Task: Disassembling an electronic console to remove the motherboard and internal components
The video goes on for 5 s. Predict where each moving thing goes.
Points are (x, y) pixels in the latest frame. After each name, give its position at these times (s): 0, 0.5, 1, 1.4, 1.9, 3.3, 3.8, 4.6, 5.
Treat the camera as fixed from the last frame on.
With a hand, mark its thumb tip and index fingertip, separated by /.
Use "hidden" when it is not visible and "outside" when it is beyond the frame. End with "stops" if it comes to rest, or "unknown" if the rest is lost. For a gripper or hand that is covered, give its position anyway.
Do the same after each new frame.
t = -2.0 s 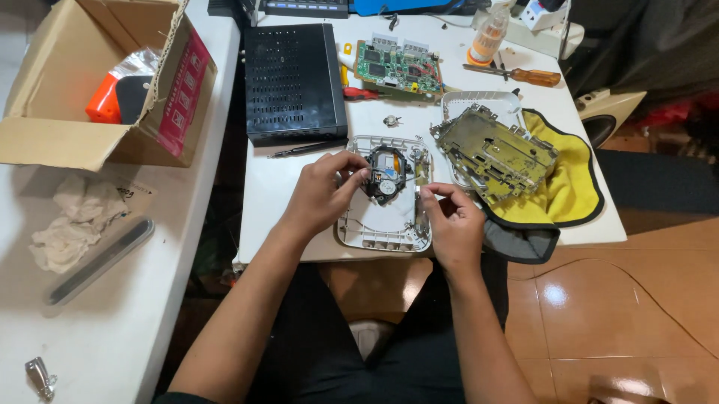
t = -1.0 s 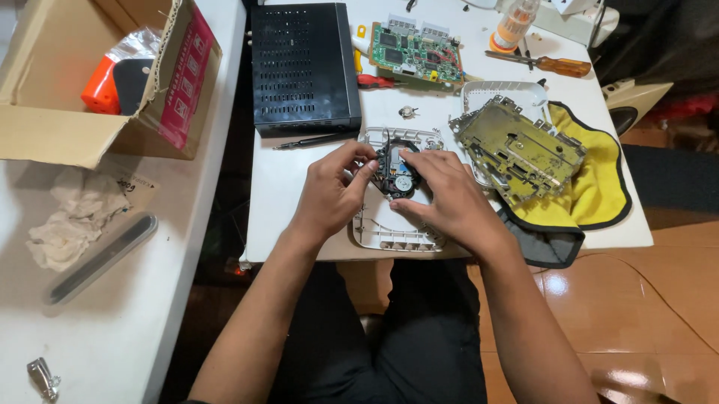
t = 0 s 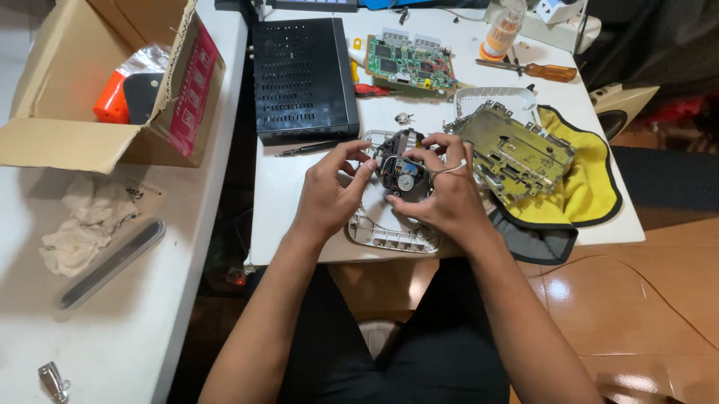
black optical drive assembly: (402, 166) (402, 166) (405, 172) (406, 189) (406, 198) (404, 183) (404, 185) (399, 183) (402, 188)
left hand: (371, 161)/(370, 145) (369, 169)/(376, 161) (374, 176)/(378, 165) (385, 183)/(393, 175) (389, 189)/(397, 186) (380, 184)/(384, 173) (380, 184)/(387, 174) (371, 174)/(384, 160) (375, 185)/(381, 172)
right hand: (394, 200)/(409, 156) (408, 191)/(436, 127) (419, 176)/(426, 150) (397, 205)/(401, 166) (400, 213)/(401, 184) (410, 191)/(408, 171) (413, 188)/(409, 171) (401, 208)/(407, 172) (417, 194)/(424, 184)

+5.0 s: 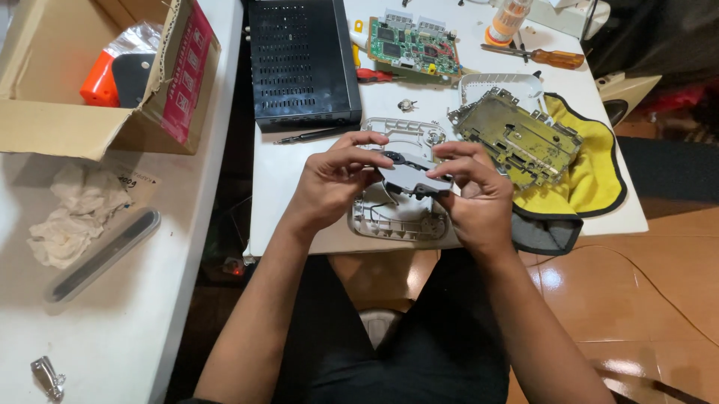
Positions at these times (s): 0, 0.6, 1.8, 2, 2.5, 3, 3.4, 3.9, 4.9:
black optical drive assembly: (409, 177) (403, 183) (406, 191) (403, 194) (396, 192) (396, 183) (393, 178) (333, 154) (353, 169)
white plastic console shell with disc recess: (401, 181) (401, 181) (401, 181) (401, 181) (401, 181) (401, 181) (401, 181) (401, 179) (494, 116)
left hand: (381, 175)/(388, 161) (373, 181)/(376, 186) (381, 176)/(381, 153) (379, 173)/(379, 157) (375, 158)/(376, 148) (382, 174)/(381, 144) (379, 170)/(376, 142) (324, 131)/(327, 123) (342, 145)/(350, 132)
right hand: (424, 184)/(432, 174) (441, 180)/(426, 193) (445, 170)/(434, 154) (434, 173)/(419, 157) (421, 190)/(420, 159) (429, 191)/(434, 157) (424, 191)/(435, 158) (393, 242)/(391, 214) (484, 189)/(480, 174)

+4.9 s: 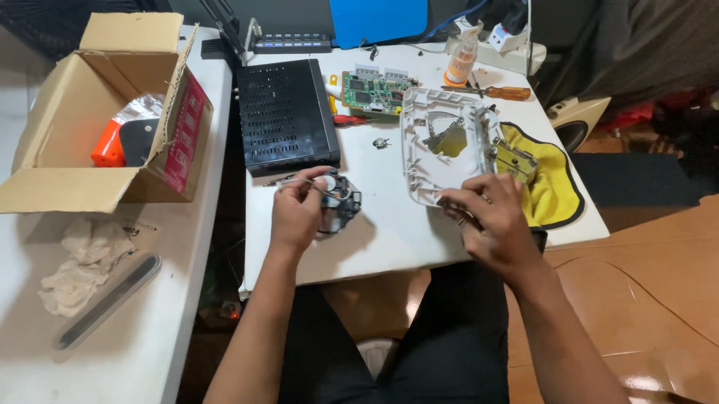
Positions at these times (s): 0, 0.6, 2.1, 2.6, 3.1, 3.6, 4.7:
black optical drive assembly: (335, 202) (349, 210) (367, 214) (385, 199) stops
white plastic console shell with disc recess: (448, 147) (450, 135) (462, 122) stops
small round magnet with screws: (381, 144) (381, 144) (381, 144) (381, 144) (376, 143) (363, 154) (377, 142)
black precision screwdriver: (294, 178) (294, 178) (294, 178) (314, 166) (314, 176) (309, 174) (309, 174)
left hand: (324, 181)/(330, 169) (339, 189)/(345, 177) (358, 205)/(350, 188) (308, 184)/(315, 165) (318, 194)/(319, 174) (329, 178)/(330, 155) (377, 146)/(377, 136)
right hand: (449, 209)/(444, 197) (473, 193)/(473, 179) (462, 168)/(455, 155) (422, 178)/(412, 169) (384, 152)/(373, 141) (366, 157)/(363, 139) (381, 147)/(389, 128)

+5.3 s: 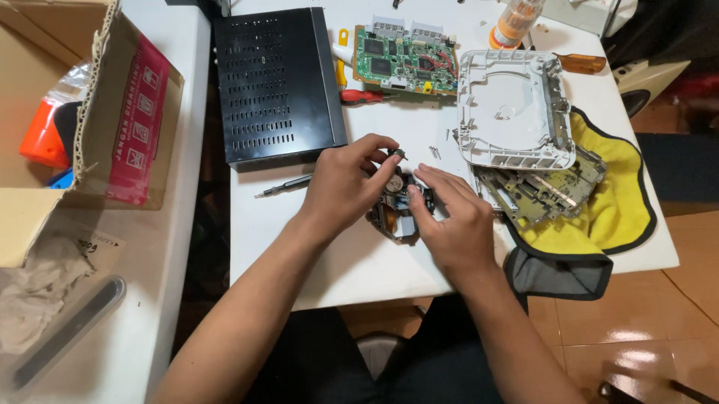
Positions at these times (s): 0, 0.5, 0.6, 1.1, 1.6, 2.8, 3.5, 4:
small round magnet with screws: (397, 154) (433, 144) (437, 145) (436, 136) (446, 132) (296, 117) stops
black precision screwdriver: (292, 184) (292, 184) (292, 184) (292, 184) (292, 184) (292, 184) (315, 188) (348, 166)
left hand: (395, 158)/(397, 148) (420, 148)/(428, 138) (422, 146)/(431, 139) (428, 138)/(433, 129) (433, 135)/(443, 125) (286, 117)/(286, 112) (303, 198)/(310, 184) (365, 180)/(353, 144)
right hand: (410, 186)/(413, 171) (412, 198)/(451, 153) (413, 197)/(457, 149) (409, 197)/(460, 145) (406, 199)/(433, 157) (381, 250)/(399, 169) (395, 257)/(407, 181) (409, 239)/(395, 207)

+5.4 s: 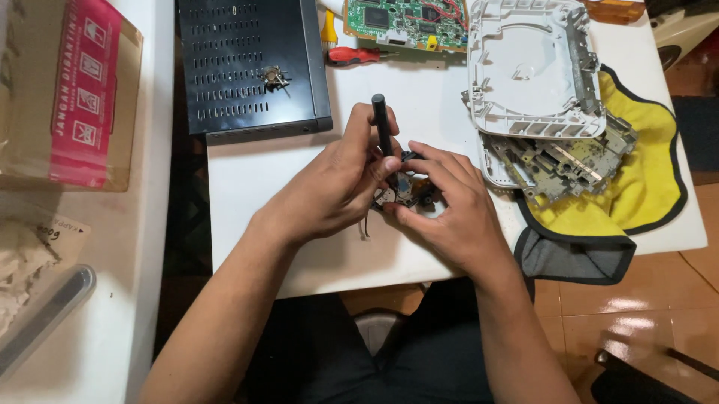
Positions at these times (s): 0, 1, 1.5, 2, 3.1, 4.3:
black precision screwdriver: (384, 135) (383, 135) (385, 136) (400, 145) (420, 145) (372, 134)
left hand: (394, 160)/(394, 137) (396, 159)/(392, 138) (398, 162)/(395, 140) (401, 173)/(401, 155) (381, 185)/(409, 181) (360, 156)/(366, 127)
right hand: (394, 208)/(402, 166) (396, 209)/(403, 165) (397, 209)/(403, 164) (389, 211)/(405, 165) (409, 147)/(425, 135) (389, 185)/(386, 160)

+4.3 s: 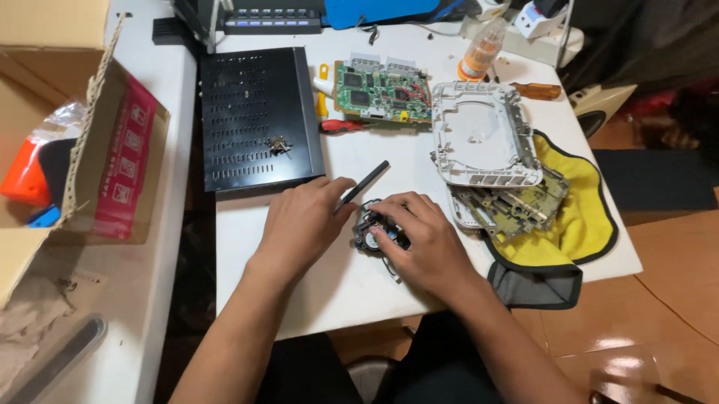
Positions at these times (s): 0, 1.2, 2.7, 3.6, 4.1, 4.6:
black precision screwdriver: (357, 189) (364, 192) (372, 186) stops
thin dark screwdriver bit: hidden hidden (523, 50) (397, 213) (393, 214) (510, 107)
left hand: (348, 206)/(353, 183) (349, 214)/(359, 189) (368, 209)/(375, 193) (385, 215)/(384, 203) (385, 223)/(383, 212) (394, 217)/(398, 214)
right hand: (374, 229)/(370, 209) (510, 102)/(512, 94) (523, 71)/(522, 64) (397, 232)/(395, 225) (381, 241)/(378, 235) (518, 106)/(518, 114)

